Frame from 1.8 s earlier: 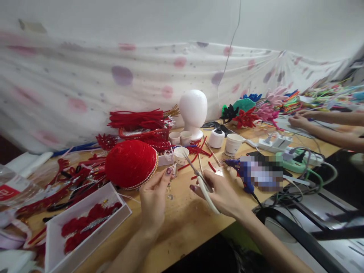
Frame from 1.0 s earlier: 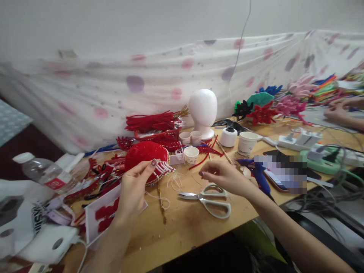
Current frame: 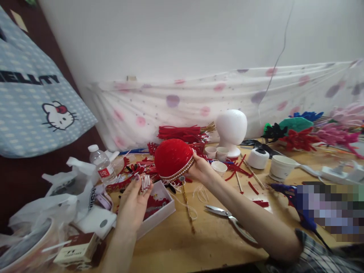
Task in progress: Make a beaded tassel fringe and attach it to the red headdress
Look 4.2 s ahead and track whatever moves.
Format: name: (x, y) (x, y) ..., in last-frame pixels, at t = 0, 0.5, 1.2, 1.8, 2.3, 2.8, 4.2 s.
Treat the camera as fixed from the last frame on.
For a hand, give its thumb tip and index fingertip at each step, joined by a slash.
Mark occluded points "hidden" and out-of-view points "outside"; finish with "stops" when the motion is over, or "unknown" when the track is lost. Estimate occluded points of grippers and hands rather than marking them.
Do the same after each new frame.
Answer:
red dome headdress with pearl trim: (173, 159) (217, 138) (235, 152) (229, 153) (223, 159) (207, 170) (214, 177)
pearl bead tassel fringe: (145, 183) (207, 178) (233, 176) (240, 182) (237, 195) (217, 205) (204, 192)
left hand: (143, 175)/(140, 177) (206, 173)/(196, 166) (233, 169)/(211, 169) (240, 176)/(218, 173) (242, 188)/(220, 180) (212, 197)/(196, 191) (202, 188)/(190, 185)
right hand: (187, 148)/(179, 145) (234, 140)/(224, 128) (248, 150)/(241, 138) (247, 160)/(236, 142) (245, 164)/(230, 151) (232, 172)/(223, 162) (226, 191)/(230, 200)

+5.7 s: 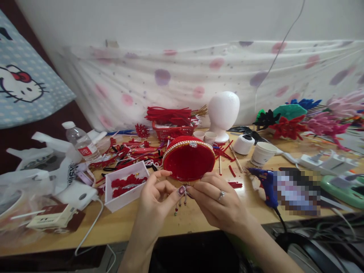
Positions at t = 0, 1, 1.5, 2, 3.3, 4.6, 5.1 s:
red dome headdress with pearl trim: (189, 159) (189, 156) (186, 154) (186, 153) (188, 154) (194, 166) (194, 166)
pearl bead tassel fringe: (182, 196) (181, 157) (184, 148) (186, 153) (189, 151) stops
left hand: (186, 186)/(174, 176) (177, 152)/(177, 152) (177, 148)/(178, 150) (179, 149)/(180, 152) (181, 147)/(181, 150) (180, 145)/(180, 146) (180, 145)/(179, 146)
right hand: (195, 194)/(183, 194) (201, 151)/(199, 146) (193, 147)/(189, 141) (194, 149)/(191, 142) (196, 145)/(194, 142) (200, 145)/(195, 140) (200, 144)/(195, 140)

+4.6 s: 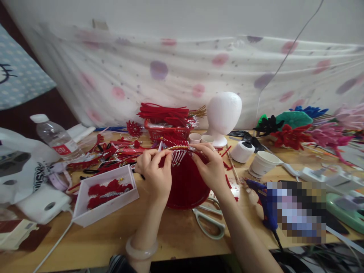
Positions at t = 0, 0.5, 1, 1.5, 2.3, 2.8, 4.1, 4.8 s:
red dome headdress with pearl trim: (184, 177) (184, 177) (184, 177) (184, 177) (185, 177) (185, 178) (179, 180) (173, 174)
pearl bead tassel fringe: (178, 157) (178, 156) (182, 157) (181, 157) (180, 157) (181, 156) (184, 164) (181, 165)
left hand: (169, 151)/(169, 152) (169, 151)/(169, 153) (170, 151)/(170, 153) (171, 152)/(171, 154) (171, 151)/(171, 152) (172, 152)/(171, 156) (181, 159)/(185, 163) (179, 160)/(184, 166)
right hand: (193, 153)/(187, 147) (193, 152)/(188, 147) (194, 152)/(189, 146) (194, 152)/(190, 147) (194, 153)/(191, 149) (195, 154)/(192, 149) (195, 158)/(188, 153) (197, 160)/(186, 155)

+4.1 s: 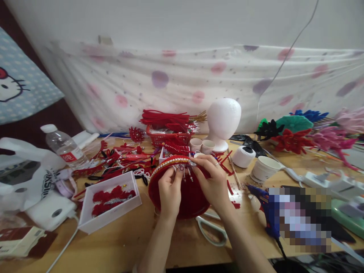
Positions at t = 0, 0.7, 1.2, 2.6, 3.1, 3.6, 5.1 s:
red dome headdress with pearl trim: (181, 187) (175, 181) (175, 176) (174, 174) stops
white-handled scissors: (209, 227) (209, 227) (209, 227) (201, 220) (241, 263) (238, 261) (239, 266)
pearl bead tassel fringe: (185, 171) (182, 172) (178, 172) (180, 221) (178, 219) (196, 229) (203, 241)
left hand: (182, 166)/(186, 170) (180, 167)/(186, 173) (177, 167)/(182, 169) (176, 209)/(180, 219) (173, 211)/(178, 220) (188, 224)/(195, 231) (194, 234)/(204, 238)
right hand: (195, 165)/(189, 160) (197, 168)/(186, 163) (194, 161)/(185, 153) (210, 226)/(205, 216) outside/(233, 249) (232, 265)/(236, 257) (243, 262)/(246, 266)

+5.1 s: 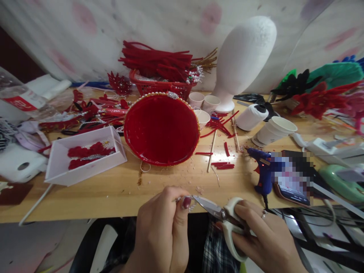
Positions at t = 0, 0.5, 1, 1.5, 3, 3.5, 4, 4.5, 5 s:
white-handled scissors: (224, 217) (230, 211) (223, 217) (223, 218) (230, 196) (210, 204) (215, 205) (217, 207) (221, 208)
pearl bead tassel fringe: (189, 204) (179, 192) (176, 202) (171, 203) (165, 191) (165, 198) (172, 199) (174, 205) (177, 204)
left hand: (179, 196)/(192, 200) (168, 181)/(180, 191) (168, 193)/(181, 193) (165, 196)/(180, 184) (154, 176)/(169, 165) (158, 172)/(171, 163) (166, 173)/(182, 173) (177, 176)/(195, 190) (182, 177)/(198, 191)
right hand: (231, 218)/(232, 221) (233, 217)/(238, 215) (229, 220)/(232, 220) (228, 224)/(230, 222) (225, 204)/(239, 206) (216, 205)/(218, 206) (225, 206)/(225, 207) (230, 208)/(227, 207) (236, 209)/(229, 207)

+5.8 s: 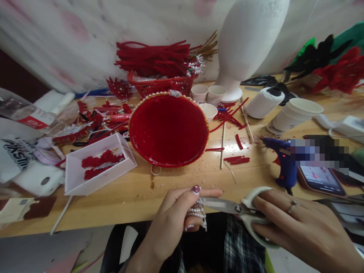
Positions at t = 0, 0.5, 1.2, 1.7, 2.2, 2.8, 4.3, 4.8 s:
white-handled scissors: (243, 210) (250, 198) (234, 183) (225, 166) (219, 164) stops
pearl bead tassel fringe: (197, 212) (188, 204) (168, 191) (170, 206) (197, 197) (179, 221) (197, 167) (183, 167)
left hand: (202, 185)/(220, 198) (191, 180)/(207, 188) (166, 172)/(180, 174) (167, 184)/(182, 187) (193, 200)/(189, 184) (171, 195)/(179, 196) unknown
right hand: (256, 214)/(253, 209) (253, 198)/(255, 200) (238, 187)/(240, 182) (228, 174)/(233, 178) outside/(186, 261) (245, 254)/outside (219, 161)/(213, 162) (198, 158)/(192, 163)

